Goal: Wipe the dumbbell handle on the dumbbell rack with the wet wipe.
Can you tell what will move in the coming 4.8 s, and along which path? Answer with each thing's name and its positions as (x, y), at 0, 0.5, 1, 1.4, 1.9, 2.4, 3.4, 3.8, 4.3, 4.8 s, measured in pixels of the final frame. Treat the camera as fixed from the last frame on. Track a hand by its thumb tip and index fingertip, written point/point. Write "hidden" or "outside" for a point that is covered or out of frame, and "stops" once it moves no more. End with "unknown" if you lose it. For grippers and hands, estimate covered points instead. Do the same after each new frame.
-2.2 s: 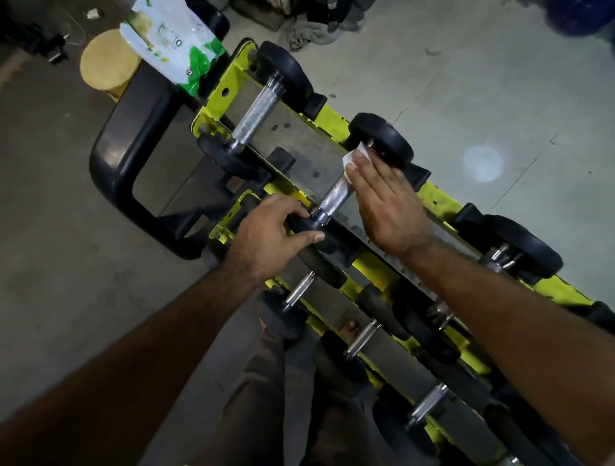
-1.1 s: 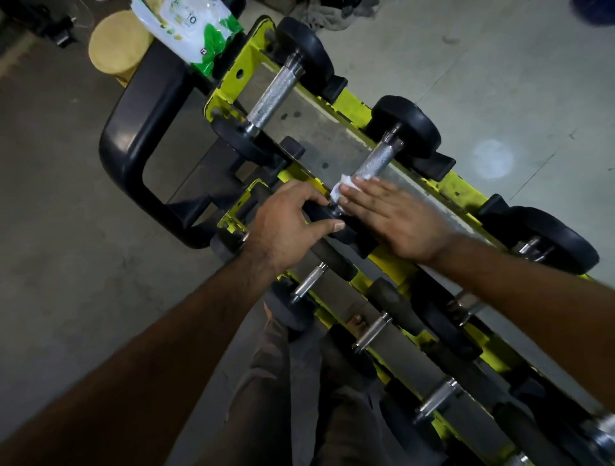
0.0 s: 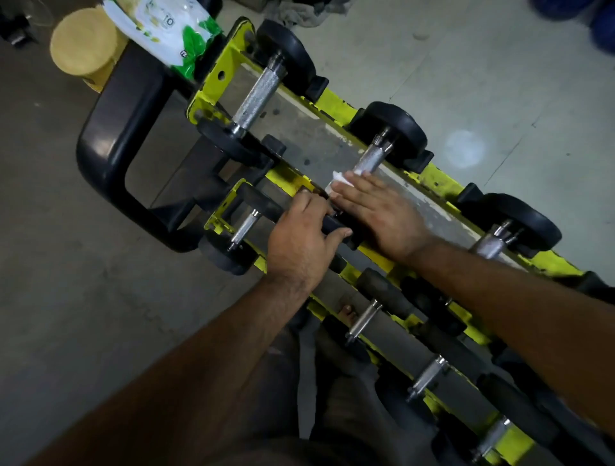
white wet wipe: (339, 180) (363, 151) (371, 145) (360, 159) (348, 172) (337, 185) (353, 171) (369, 144) (341, 176) (338, 176)
black dumbbell with chrome handle: (365, 166) (349, 177) (352, 178) (353, 175) (350, 174) (354, 166) stops
left hand: (352, 230)/(330, 213) (322, 211)/(317, 199) (336, 218)/(320, 204) (342, 221)/(324, 207) (343, 223)/(326, 203) (334, 223)/(320, 204) (323, 211)/(313, 197) stops
right hand: (346, 213)/(332, 191) (371, 183)/(355, 160) (377, 179)/(368, 157) (355, 184)/(365, 174) (360, 180)/(362, 171) (349, 211)/(336, 201) (371, 203)/(352, 174) (377, 195)/(365, 154) (361, 200)/(340, 182) (356, 186)/(339, 174)

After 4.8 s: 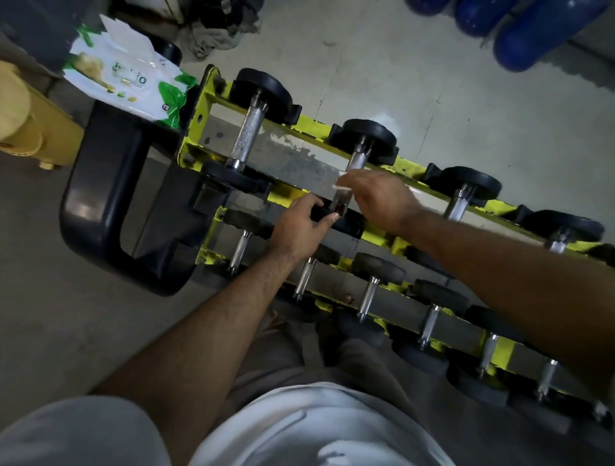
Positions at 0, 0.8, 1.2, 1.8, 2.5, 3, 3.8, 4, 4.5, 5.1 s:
white wet wipe: (341, 183) (373, 188) (379, 176) (372, 161) (354, 152) (349, 168) (339, 178) (351, 163) (340, 181) (341, 182)
left hand: (336, 214)/(323, 203) (328, 227)/(328, 213) (331, 230)/(346, 217) (354, 221)/(344, 207) (350, 228)/(340, 212) (350, 225)/(325, 201) (349, 228)/(331, 202) (348, 225)/(323, 200) (344, 221)/(325, 196) (351, 221)/(321, 198)
right hand: (359, 187)/(340, 181) (382, 186)/(375, 177) (387, 176)/(377, 164) (386, 165)/(372, 152) (362, 177)/(354, 155) (369, 189)/(351, 167) (357, 204)/(339, 181) (369, 185)/(352, 164) (356, 203)/(342, 183) (362, 192)/(344, 192)

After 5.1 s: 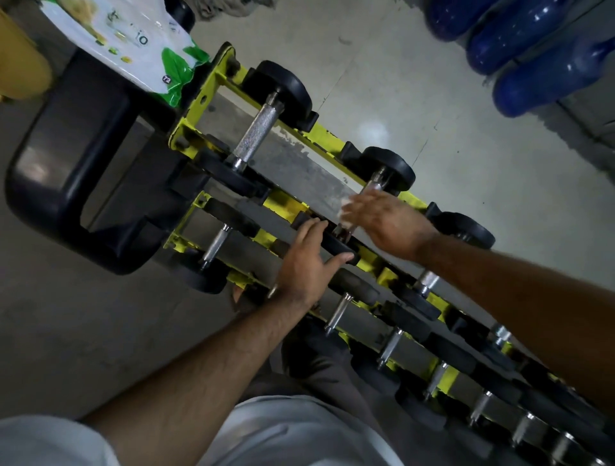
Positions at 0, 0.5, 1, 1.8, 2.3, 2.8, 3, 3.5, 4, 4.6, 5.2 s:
white wet wipe: (345, 206) (338, 218) (354, 196) (355, 196) (356, 195) (346, 201) (348, 195) (347, 218) (420, 272) (467, 294) (469, 284)
black dumbbell with chrome handle: (360, 203) (366, 204) (365, 206) (360, 205) (354, 202) (352, 198) (350, 197) (349, 192) (354, 203) stops
left hand: (350, 251)/(322, 219) (354, 256)/(329, 223) (353, 256)/(329, 223) (353, 254)/(329, 222) (342, 248)/(330, 224) (348, 250)/(331, 222) (349, 251)/(330, 222) (351, 258)/(342, 239) (395, 290)/(383, 268) (449, 316)/(439, 288) (451, 316)/(434, 300)
right hand: (365, 221)/(346, 216) (355, 250)/(340, 236) (359, 222)/(348, 194) (365, 227)/(350, 200) (370, 224)/(355, 200) (367, 228)/(348, 203) (363, 227)/(348, 200) (352, 244)/(343, 231) (421, 272)/(417, 265) (473, 294)/(470, 286) (470, 279)/(472, 278)

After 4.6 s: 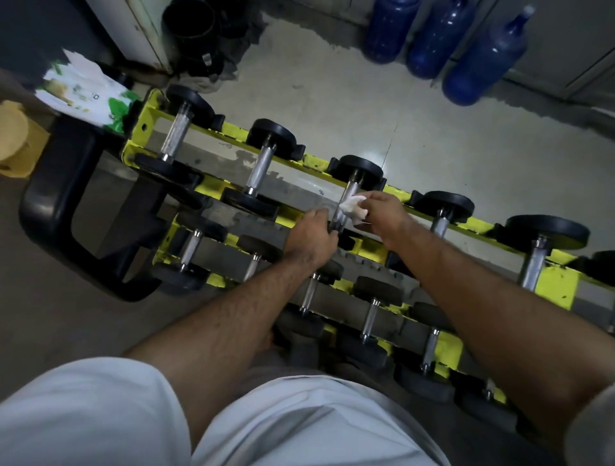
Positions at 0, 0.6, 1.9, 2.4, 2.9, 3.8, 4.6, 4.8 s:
white wet wipe: (354, 208) (364, 206) (337, 199) (348, 183) (344, 190) (349, 185) (341, 199) (345, 194)
left hand: (336, 227)/(326, 208) (354, 236)/(338, 227) (343, 236)/(332, 228) (346, 237)/(332, 226) (346, 239)/(333, 228) (349, 237)/(339, 228) (345, 239)/(335, 228) (351, 240)/(340, 230)
right hand: (360, 208)/(352, 200) (366, 203)/(361, 198) (352, 224)/(339, 201) (357, 209)/(348, 186) (362, 213)/(346, 192) (359, 204)/(347, 186) (356, 219)/(341, 200) (355, 219)/(343, 201)

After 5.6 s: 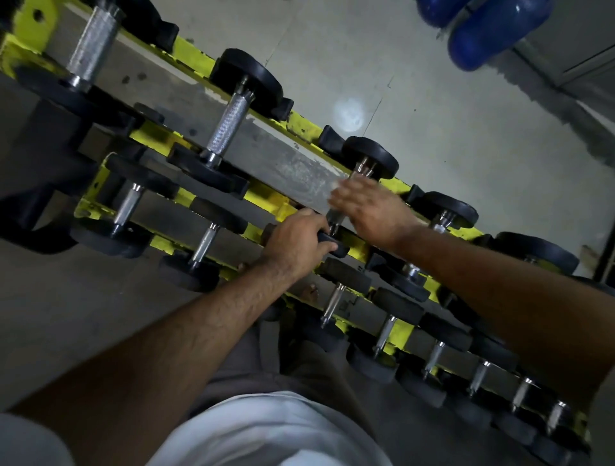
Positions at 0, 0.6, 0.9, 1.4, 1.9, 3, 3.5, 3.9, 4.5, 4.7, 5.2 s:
white wet wipe: (337, 186) (328, 204) (333, 200) (323, 207) (345, 164) (336, 180) (345, 167) (325, 186) (350, 214) (356, 215) (362, 201)
left hand: (336, 242)/(326, 232) (336, 246)/(322, 234) (333, 245)/(322, 229) (334, 245)/(323, 224) (330, 240)/(315, 225) (328, 240)/(315, 226) (328, 240)/(316, 225) (328, 242)/(317, 226) (305, 246)/(309, 217) (307, 246)/(309, 222) (303, 244)/(318, 233)
right hand: (351, 212)/(335, 196) (343, 222)/(328, 212) (348, 225)/(331, 206) (338, 237)/(321, 216) (358, 208)/(347, 167) (339, 217)/(334, 185) (359, 201)/(345, 171) (345, 217)/(323, 195) (356, 216)/(349, 202) (360, 219)/(359, 203) (369, 205)/(365, 187)

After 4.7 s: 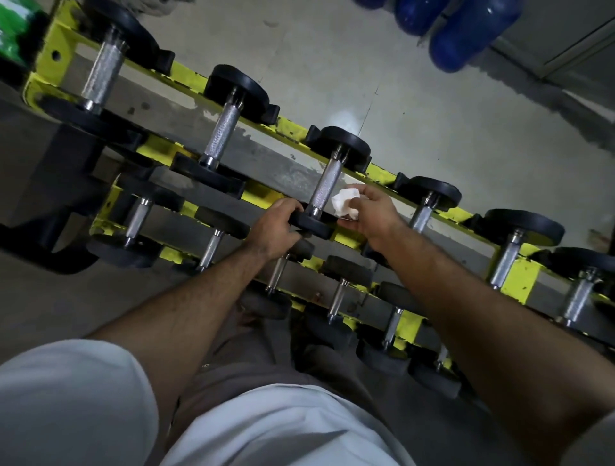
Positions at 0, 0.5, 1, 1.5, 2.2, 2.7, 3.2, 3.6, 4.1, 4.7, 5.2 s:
white wet wipe: (345, 202) (349, 190) (337, 165) (327, 158) (324, 162) (315, 183) (315, 188) (314, 191) (314, 196) (322, 169) hidden
left hand: (303, 235)/(302, 213) (298, 233)/(310, 220) (332, 232)/(317, 212) (333, 232)/(316, 213) (328, 229)/(312, 215) (326, 229)/(312, 210) (328, 227)/(312, 212) (327, 228)/(311, 213) (317, 223)/(303, 209) (324, 225)/(306, 212) (323, 225)/(312, 212)
right hand: (349, 205)/(346, 191) (356, 192)/(351, 177) (346, 170)/(335, 159) (345, 187)/(328, 164) (331, 195)/(323, 168) (334, 197)/(316, 182) (330, 192)/(314, 182) (327, 200)/(314, 184) (330, 199)/(313, 191) (331, 185)/(323, 169) (330, 216)/(316, 206)

